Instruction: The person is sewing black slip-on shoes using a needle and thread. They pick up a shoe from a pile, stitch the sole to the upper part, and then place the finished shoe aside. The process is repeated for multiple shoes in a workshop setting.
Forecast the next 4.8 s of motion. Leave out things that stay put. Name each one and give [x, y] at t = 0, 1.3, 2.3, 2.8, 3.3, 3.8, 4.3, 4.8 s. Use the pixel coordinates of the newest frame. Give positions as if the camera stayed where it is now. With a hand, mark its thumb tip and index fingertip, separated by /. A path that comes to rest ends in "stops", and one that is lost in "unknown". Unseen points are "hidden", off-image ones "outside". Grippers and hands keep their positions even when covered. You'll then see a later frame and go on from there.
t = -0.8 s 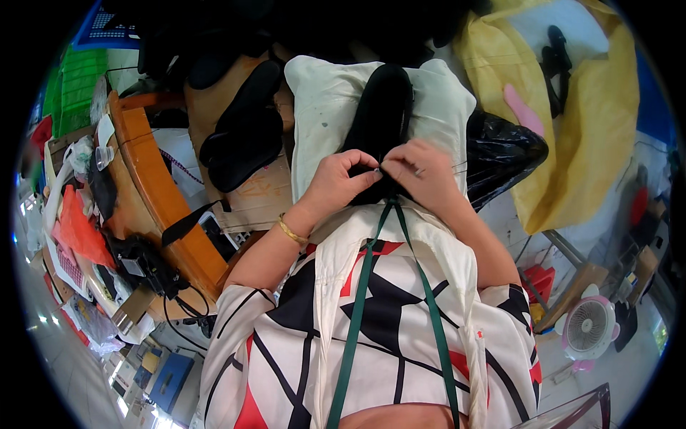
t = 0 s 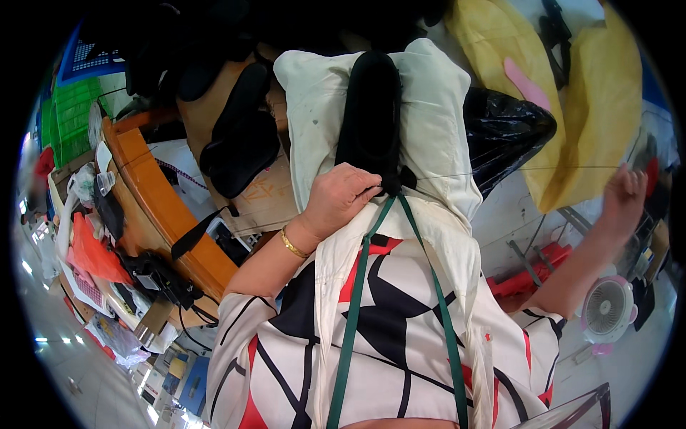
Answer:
sewing needle with black thread: [623, 168] [380, 173] [363, 171] [464, 100] [499, 100] [377, 173] stops
left hand: [376, 189]/[378, 180] [366, 191]/[372, 182] [362, 190]/[368, 179] [365, 181]/[369, 172] [367, 179]/[368, 170] [366, 179]/[361, 170] stops
right hand: [640, 174]/[638, 182] [396, 179]/[388, 171] [369, 169]/[372, 163] [485, 72]/[474, 73] [506, 79]/[502, 62] [392, 180]/[387, 173] [391, 181]/[386, 175] [378, 179]/[388, 176]

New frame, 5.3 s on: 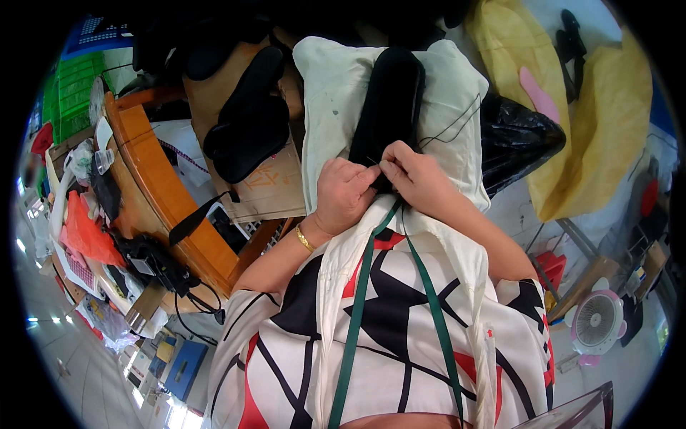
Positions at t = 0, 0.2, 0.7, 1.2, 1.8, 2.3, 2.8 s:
black slip-on shoe: [390, 110] [389, 110] [390, 115] [390, 114] [388, 112] [385, 116] [336, 96]
sewing needle with black thread: [377, 163] [377, 164] [434, 128] [542, 115] [402, 120] [405, 110] [520, 112]
left hand: [370, 187]/[380, 171] [370, 187]/[382, 173] [378, 181]/[383, 171] [380, 177]/[378, 171] [381, 176]/[378, 169] [372, 195]/[349, 180] [275, 73]/[278, 57]
right hand: [387, 167]/[390, 163] [386, 161]/[392, 160] [446, 102]/[439, 116] [544, 107]/[549, 96] [405, 130]/[413, 136] [402, 128]/[408, 129] [521, 115]/[524, 116]

